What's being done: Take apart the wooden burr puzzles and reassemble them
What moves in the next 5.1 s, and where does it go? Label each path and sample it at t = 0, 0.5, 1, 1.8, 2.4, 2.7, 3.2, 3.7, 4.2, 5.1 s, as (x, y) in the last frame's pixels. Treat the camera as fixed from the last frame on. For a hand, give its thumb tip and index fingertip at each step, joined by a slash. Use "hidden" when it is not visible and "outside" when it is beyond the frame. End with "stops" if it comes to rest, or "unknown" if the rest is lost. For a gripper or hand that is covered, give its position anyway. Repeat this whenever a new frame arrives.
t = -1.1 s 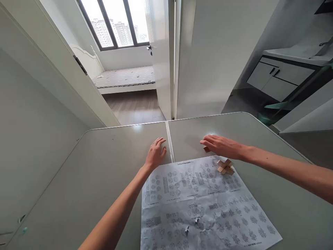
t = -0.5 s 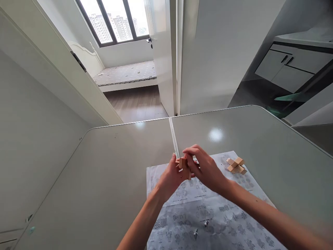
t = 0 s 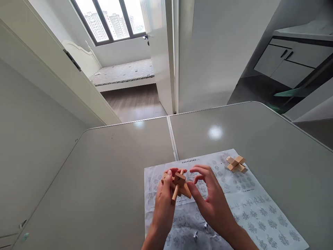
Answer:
dark wooden C-notched puzzle piece marked 1: (175, 193) (188, 201) (185, 208) (186, 209) (186, 206) (187, 207) (192, 207) (191, 206) (186, 208) (159, 184)
dark wooden slotted puzzle piece marked 2: (181, 187) (181, 197) (181, 202) (183, 205) (184, 204) (185, 205) (189, 208) (194, 205) (191, 207) (152, 205)
dark wooden C-notched puzzle piece marked 3: (180, 181) (189, 192) (185, 197) (185, 205) (185, 200) (185, 200) (186, 204) (185, 203) (180, 206) (139, 207)
left hand: (170, 170)/(178, 171) (190, 210)/(181, 180) (193, 231)/(176, 182) (191, 233)/(183, 186) (194, 231)/(184, 184) (196, 232)/(184, 184) (202, 242)/(192, 185) (184, 206)/(189, 204) (180, 207)/(186, 206) (143, 209)/(146, 209)
right hand: (192, 182)/(189, 173) (196, 192)/(194, 200) (195, 195)/(196, 207) (194, 198)/(193, 205) (193, 197)/(192, 205) (193, 196)/(193, 204) (193, 198)/(192, 205) (193, 200)/(191, 197) (190, 230)/(181, 187) (163, 196)/(155, 170)

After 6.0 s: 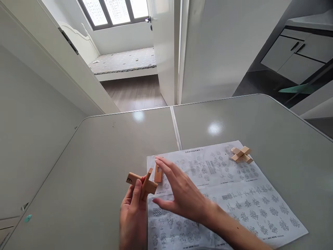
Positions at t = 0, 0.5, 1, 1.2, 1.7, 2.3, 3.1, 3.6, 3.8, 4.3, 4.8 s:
dark wooden slotted puzzle piece marked 2: (147, 183) (154, 186) (156, 185) (156, 184) (156, 182) (180, 195) (166, 175) (168, 174) (170, 170) stops
dark wooden C-notched puzzle piece marked 3: (141, 183) (147, 181) (149, 181) (148, 180) (147, 176) (138, 175) (150, 170) (152, 169) (151, 166) (154, 168) (154, 168)
light wooden notched puzzle bar with circular mark: (241, 154) (241, 154) (241, 154) (241, 154) (241, 154) (241, 154) (241, 154) (241, 154) (241, 154) (241, 152) (220, 162)
left hand: (139, 179)/(143, 176) (147, 179)/(153, 175) (147, 178)/(153, 175) (147, 178)/(152, 175) (146, 176)/(151, 173) (135, 172)/(138, 171) (155, 163)/(152, 161) (153, 163)/(149, 162) (153, 162)/(148, 159) (198, 179)/(202, 178) (200, 188)/(200, 175)
right hand: (157, 196)/(155, 160) (155, 193)/(152, 169) (158, 192)/(156, 169) (157, 192)/(155, 168) (153, 189)/(155, 164) (177, 172)/(171, 167) (161, 153)/(157, 155) (167, 155)/(163, 155) (191, 157)/(185, 155) (251, 156)/(256, 157) (232, 170)/(230, 167)

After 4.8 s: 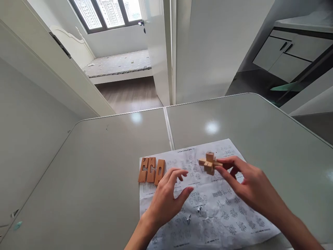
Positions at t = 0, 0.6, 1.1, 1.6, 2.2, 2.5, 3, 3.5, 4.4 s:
light wooden notched puzzle bar with circular mark: (210, 161) (181, 192) (183, 187) (177, 181) (171, 180) (173, 183) (174, 183) (166, 179) (168, 180)
light wooden notched puzzle bar: hidden (191, 202) (191, 199) (185, 196) (181, 192) (180, 198) (182, 196) (165, 187) (167, 187)
light wooden bar with narrow notch: hidden (195, 190) (188, 187) (186, 187) (179, 185) (179, 191) (180, 189) (180, 194) hidden
left hand: (189, 188)/(189, 175) (200, 220)/(189, 170) (202, 206)/(186, 173) (195, 207)/(185, 171) (186, 196)/(174, 174) (185, 203)/(176, 177) (187, 199)/(178, 175) (163, 182)/(168, 170) (161, 184)/(172, 173)
right hand: (218, 169)/(218, 166) (192, 201)/(193, 214) (188, 196)/(189, 205) (185, 196)/(179, 205) (176, 194)/(171, 194) (178, 194)/(168, 190) (175, 199)/(168, 183) (176, 189)/(173, 185) (176, 188)/(172, 190)

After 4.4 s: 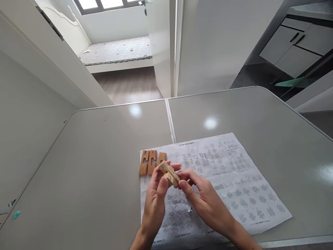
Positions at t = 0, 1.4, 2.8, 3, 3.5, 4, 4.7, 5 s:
light wooden notched puzzle bar with circular mark: (170, 173) (195, 194) (177, 160) (175, 158) stops
light wooden notched puzzle bar: (169, 180) (174, 196) (167, 166) (165, 164) (165, 162) stops
left hand: (162, 176)/(173, 165) (162, 202)/(182, 171) (173, 170)/(175, 155) (170, 168)/(174, 152) (189, 168)/(196, 158) (200, 179)/(202, 187) (202, 180)/(202, 186) (203, 178)/(201, 185)
right hand: (179, 180)/(174, 183) (203, 193)/(215, 228) (184, 167)/(185, 171) (188, 167)/(188, 171) (169, 122)/(171, 119) (174, 117)/(173, 119) stops

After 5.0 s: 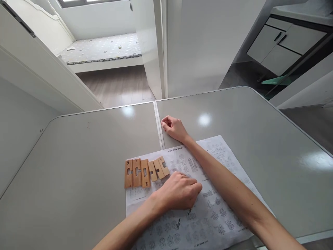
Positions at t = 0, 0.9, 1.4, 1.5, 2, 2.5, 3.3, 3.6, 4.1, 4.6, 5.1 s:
left hand: (192, 188)/(191, 195) (191, 189)/(190, 195) (191, 191)/(190, 196) (191, 191)/(190, 196) (197, 198)/(190, 199) (193, 191)/(186, 200) (189, 195)/(185, 202) stops

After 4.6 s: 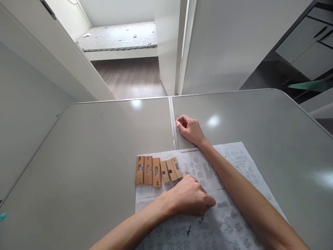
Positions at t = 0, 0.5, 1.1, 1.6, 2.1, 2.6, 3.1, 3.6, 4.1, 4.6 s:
dark wooden slotted puzzle piece marked 2: (157, 172) (157, 172) (157, 172) (157, 172) (158, 168) (157, 166) stops
left hand: (201, 200)/(197, 206) (200, 200)/(198, 207) (209, 193)/(200, 206) (158, 167)/(154, 155) (156, 179)/(152, 153) (156, 178)/(152, 154) (157, 177)/(155, 154) (158, 175)/(154, 153) stops

